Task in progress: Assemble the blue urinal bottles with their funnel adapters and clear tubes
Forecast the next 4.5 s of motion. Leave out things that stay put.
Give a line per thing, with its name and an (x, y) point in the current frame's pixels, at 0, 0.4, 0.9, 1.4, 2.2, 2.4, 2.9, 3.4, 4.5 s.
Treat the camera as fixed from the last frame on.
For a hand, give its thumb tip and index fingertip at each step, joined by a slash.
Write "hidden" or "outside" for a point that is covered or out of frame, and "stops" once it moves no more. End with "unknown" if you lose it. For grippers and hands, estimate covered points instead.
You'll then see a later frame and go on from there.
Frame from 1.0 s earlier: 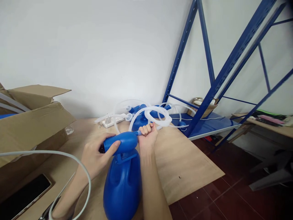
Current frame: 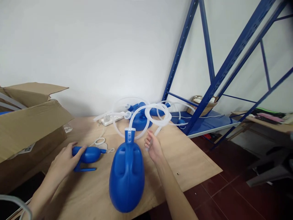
large blue urinal bottle: (127, 175) (128, 171) (126, 170) (126, 173) (127, 172) (125, 173) (123, 174) (124, 176) (115, 174)
coiled clear tube with cap: (156, 114) (144, 114) (146, 114) (151, 116) (154, 118) (154, 119) (140, 114) (145, 114) (173, 127)
white bottle rim ring: hidden hidden hidden hidden hidden hidden (132, 134) (137, 138) (135, 138)
right hand: (146, 130)/(150, 132) (133, 133)/(139, 129) (130, 139)/(131, 131) (131, 139)/(132, 131) (131, 139)/(131, 134) (130, 141)/(131, 134) (127, 144)/(133, 129) (144, 129)/(138, 127) (159, 136)/(164, 133)

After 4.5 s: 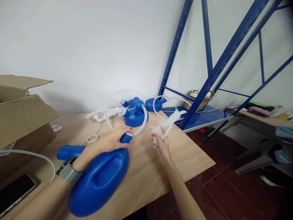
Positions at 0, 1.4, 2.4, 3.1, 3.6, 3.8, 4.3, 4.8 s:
large blue urinal bottle: (101, 178) (103, 157) (104, 159) (105, 161) (107, 169) stops
coiled clear tube with cap: (169, 122) (163, 131) stops
white bottle rim ring: (130, 134) (134, 135) (135, 137) (139, 144) (143, 149) stops
left hand: (127, 143)/(132, 134) (127, 146)/(124, 137) (127, 148)/(125, 139) (128, 153)/(127, 144) (131, 160)/(128, 151) (131, 161)/(129, 152) stops
right hand: (155, 132)/(160, 128) (138, 135)/(140, 139) (132, 128)/(141, 139) (141, 149)/(138, 148) (142, 147)/(139, 146) (144, 149)/(140, 146) (142, 147)/(140, 146) (145, 154)/(143, 159)

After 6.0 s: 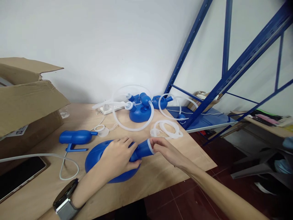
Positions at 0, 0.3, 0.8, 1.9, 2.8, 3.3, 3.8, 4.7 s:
white bottle rim ring: (151, 147) (151, 149) (151, 151) (152, 156) stops
left hand: (138, 159)/(135, 149) (137, 160)/(139, 145) (138, 163)/(143, 144) (151, 162)/(151, 152) (151, 159)/(155, 153) (150, 156)/(155, 150) (153, 157)/(156, 153) (149, 166)/(149, 154)
right hand: (154, 151)/(156, 151) (154, 153)/(156, 153) (154, 156)/(154, 157) (150, 151)/(155, 162) (150, 149)/(158, 160) (150, 149)/(157, 161) (149, 150)/(155, 162) (152, 152)/(153, 154)

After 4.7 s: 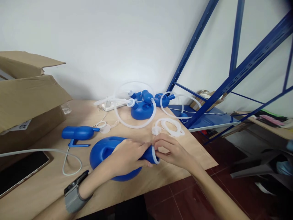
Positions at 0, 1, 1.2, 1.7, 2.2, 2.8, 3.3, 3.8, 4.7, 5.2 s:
large blue urinal bottle: (116, 159) (128, 148) (138, 145) (131, 150) (132, 149) (134, 149) stops
white bottle rim ring: (155, 154) (153, 163) (136, 171) (102, 160) (103, 157) (102, 157) (104, 157) (93, 153) (101, 144) (108, 140)
left hand: (151, 164)/(150, 151) (144, 164)/(150, 151) (124, 162)/(135, 156) (106, 167)/(106, 158) (105, 162)/(103, 170) (107, 150)/(104, 158) (110, 151)/(104, 162) (99, 151)/(93, 159) (108, 147)/(108, 152) (112, 144)/(108, 149)
right hand: (154, 150)/(155, 152) (154, 155)/(152, 153) (144, 189)/(138, 160) (105, 171)/(103, 145) (104, 168)/(103, 149) (103, 163)/(103, 146) (104, 163)/(104, 146) (99, 160)/(102, 145) (129, 147)/(128, 133) (127, 144)/(130, 133)

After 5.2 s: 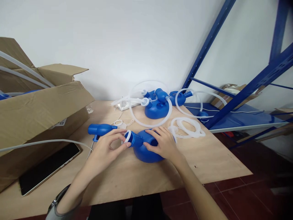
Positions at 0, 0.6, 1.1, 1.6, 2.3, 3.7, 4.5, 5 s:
large blue urinal bottle: (151, 146) (152, 141) (152, 145) (153, 147) (153, 148) (152, 136) (152, 131) (152, 131)
blue funnel adapter with handle: (101, 130) (101, 130) (101, 130) (101, 130) (101, 130) (101, 130) (101, 128) (112, 138)
white bottle rim ring: (127, 137) (125, 135) (126, 132) (126, 134) (126, 137) (133, 122) (133, 111) (133, 111)
white funnel rim ring: (118, 123) (118, 123) hidden hidden hidden hidden (118, 125) (119, 129)
left hand: (131, 141)/(127, 145) (129, 139)/(123, 128) (132, 139)/(129, 128) (131, 145)/(132, 129) (130, 145)/(131, 130) (121, 120)/(122, 117) (104, 136)/(99, 119) (114, 148)/(115, 126)
right hand: (144, 141)/(146, 131) (144, 134)/(147, 128) (140, 143)/(145, 129) (145, 147)/(142, 131) (146, 150)/(141, 133) (145, 134)/(145, 121) (118, 128)/(117, 126) (119, 135)/(120, 120)

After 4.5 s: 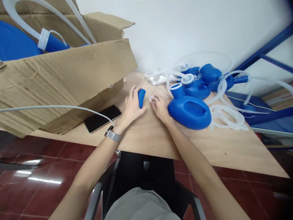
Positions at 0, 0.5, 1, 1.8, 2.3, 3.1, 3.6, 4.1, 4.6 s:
blue funnel adapter with handle: (141, 98) (156, 109) (159, 111) (158, 115) (157, 112) (142, 98) (141, 98) (141, 98) (149, 105)
white funnel rim ring: (152, 99) (169, 102) (183, 110) (182, 114) (178, 113) (138, 94) (134, 95) (147, 91) (161, 104)
translucent round lid: hidden hidden (161, 100) (161, 100) (161, 100) (161, 100) (161, 100) (154, 101) (160, 104)
left hand: (143, 106)/(141, 88) (153, 118)/(162, 98) (159, 119)/(160, 101) (160, 120)/(160, 105) (158, 119)/(158, 105) (143, 98)/(130, 87) (138, 94)/(128, 91) (146, 99)/(135, 87) (152, 111)/(151, 96)
right hand: (151, 101)/(149, 99) (165, 107)/(161, 94) (166, 111)/(161, 100) (166, 112)/(159, 101) (163, 111)/(159, 99) (184, 106)/(188, 96) (170, 114)/(163, 110) (153, 100)/(150, 101) (167, 93)/(159, 93)

